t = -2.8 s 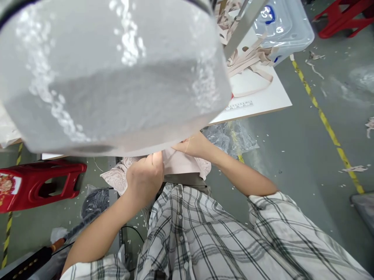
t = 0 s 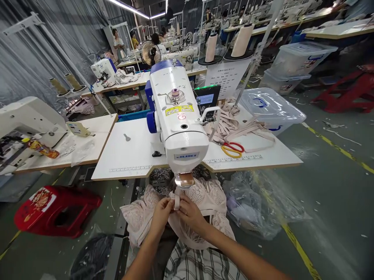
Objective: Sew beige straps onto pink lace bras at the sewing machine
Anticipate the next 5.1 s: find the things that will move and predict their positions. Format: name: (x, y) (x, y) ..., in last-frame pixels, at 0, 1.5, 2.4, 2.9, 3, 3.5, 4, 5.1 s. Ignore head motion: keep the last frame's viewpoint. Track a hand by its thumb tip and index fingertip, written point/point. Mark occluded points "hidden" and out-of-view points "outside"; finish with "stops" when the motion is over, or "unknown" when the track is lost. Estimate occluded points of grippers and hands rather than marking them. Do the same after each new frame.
pink lace bra: (193, 222) (208, 217) (198, 206) (194, 209) (194, 208) (194, 208) (196, 204) (211, 212)
red and yellow scissors: (230, 149) (230, 146) (217, 213) (201, 209) (207, 211) (201, 210) (210, 210) (229, 152)
left hand: (172, 197)/(175, 204) (187, 193)/(183, 203) (183, 191)/(186, 196) (182, 198)/(185, 203) (183, 195)/(183, 203) (186, 194)/(186, 201) (185, 192)/(185, 197) (203, 199)/(202, 208)
right hand: (176, 209)/(174, 207) (233, 146)/(232, 142) (223, 225)/(217, 208) (203, 217)/(199, 204) (208, 219)/(204, 206) (203, 220)/(200, 205) (211, 217)/(207, 205) (209, 200)/(199, 200)

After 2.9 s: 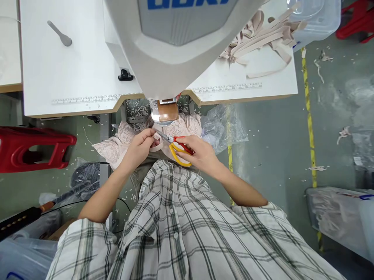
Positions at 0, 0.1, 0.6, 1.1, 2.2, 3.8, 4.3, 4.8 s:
pink lace bra: (168, 148) (169, 147) (169, 147) (171, 143) (189, 151) (180, 121) (178, 121) (182, 122)
red and yellow scissors: (177, 147) (183, 149) (177, 148) (185, 147) (226, 72) stops
left hand: (155, 137)/(158, 143) (155, 134)/(155, 143) (159, 132)/(160, 140) (158, 130)/(159, 135) (182, 137)/(179, 147) (161, 113)/(161, 109) (159, 116)/(158, 109) (162, 119)/(160, 116)
right hand: (177, 153)/(175, 142) (182, 155)/(180, 143) (176, 156)/(175, 142) (185, 152)/(183, 141) (191, 138)/(176, 139) (167, 79)/(169, 83) unknown

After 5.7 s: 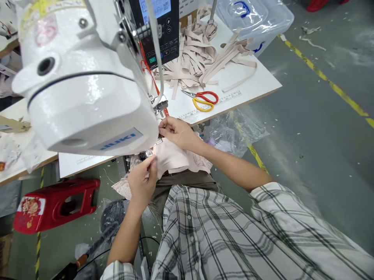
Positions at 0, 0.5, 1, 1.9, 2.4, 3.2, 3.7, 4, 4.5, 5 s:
pink lace bra: (175, 158) (179, 176) (179, 185) (199, 187) (194, 186) (190, 194) (192, 195) (196, 191) (190, 172) (170, 176)
beige strap: hidden hidden hidden hidden hidden (181, 165) (185, 158) (179, 174) (174, 156) (161, 153)
left hand: (153, 163)/(155, 157) (174, 181)/(171, 172) (169, 180)/(171, 179) (194, 180)/(187, 179) (189, 185)/(180, 191) (180, 182)/(176, 181) (182, 180)/(172, 188) unknown
right hand: (159, 130)/(161, 131) (179, 184)/(178, 184) (185, 193)/(183, 197) (189, 168)/(195, 171) (174, 74)/(177, 69) (177, 175)/(175, 168) (184, 161)/(183, 162) (182, 193)/(183, 182) (172, 164)/(175, 165) (157, 135)/(161, 133)

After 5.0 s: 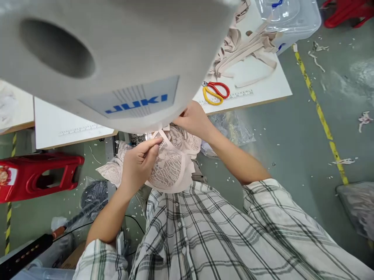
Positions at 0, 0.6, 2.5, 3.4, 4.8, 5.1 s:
pink lace bra: (171, 165) (170, 166) (173, 157) (175, 155) (180, 146) (181, 145)
left hand: (156, 147)/(161, 140) (160, 150)/(164, 142) (160, 141)/(163, 136) (156, 146)/(160, 139) (171, 149)/(167, 130) (172, 148)/(168, 128)
right hand: (164, 116)/(168, 115) (155, 114)/(161, 115) (160, 112)/(165, 114) (158, 110)/(158, 109) (160, 108)/(159, 110) (162, 109)/(161, 109)

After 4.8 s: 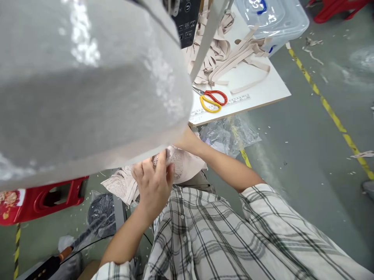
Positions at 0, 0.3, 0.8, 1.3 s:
pink lace bra: (180, 163) (180, 162) (173, 164) (171, 166)
left hand: (172, 166)/(165, 148) (173, 165)/(166, 147) (158, 163)/(144, 150) (165, 161)/(143, 148)
right hand: (157, 127)/(156, 128) (159, 127)/(158, 127) (168, 143)/(170, 139) (167, 157)/(173, 148)

